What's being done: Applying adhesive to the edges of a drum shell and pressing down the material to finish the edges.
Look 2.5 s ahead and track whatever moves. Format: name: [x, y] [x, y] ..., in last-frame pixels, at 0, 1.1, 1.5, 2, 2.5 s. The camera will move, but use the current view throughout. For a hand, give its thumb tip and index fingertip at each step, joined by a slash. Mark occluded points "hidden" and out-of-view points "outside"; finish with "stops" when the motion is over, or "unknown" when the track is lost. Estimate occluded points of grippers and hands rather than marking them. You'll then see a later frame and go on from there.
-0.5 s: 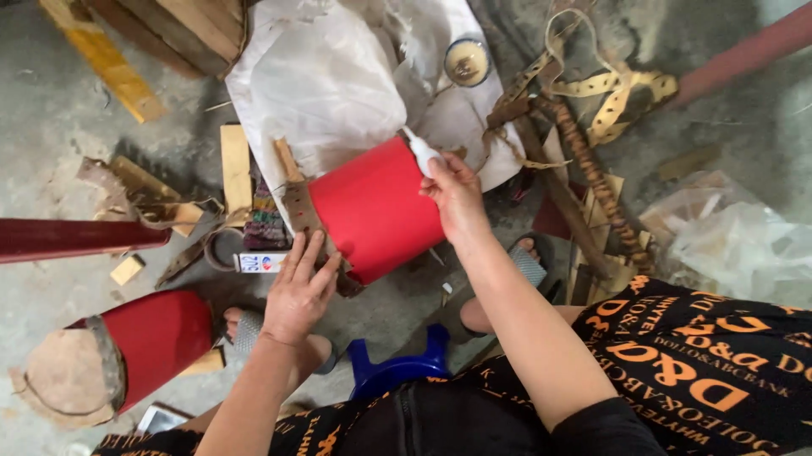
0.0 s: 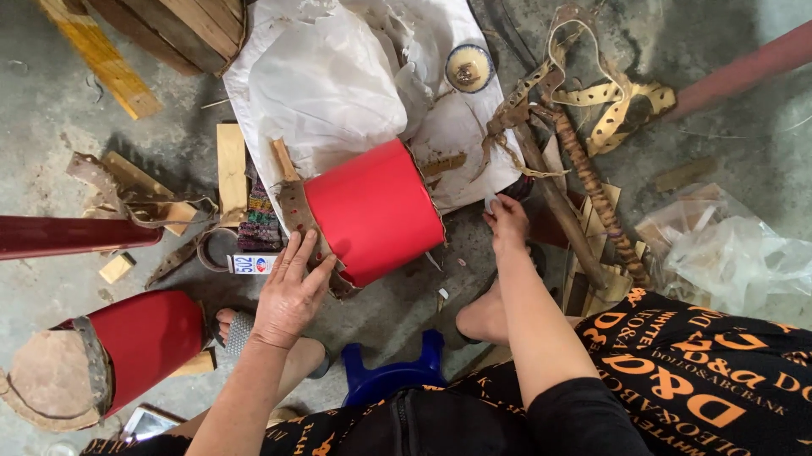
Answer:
red drum shell with leather rim: [365, 213] [355, 219] [357, 216] [357, 215] [349, 219]
left hand: [328, 271]/[333, 259] [333, 265]/[313, 231] [334, 264]/[315, 230] [329, 259]/[313, 226] [286, 264]/[264, 222]
right hand: [493, 198]/[500, 196] [332, 256]/[321, 234] [330, 254]/[331, 240] [339, 256]/[331, 238] [335, 261]/[323, 236]

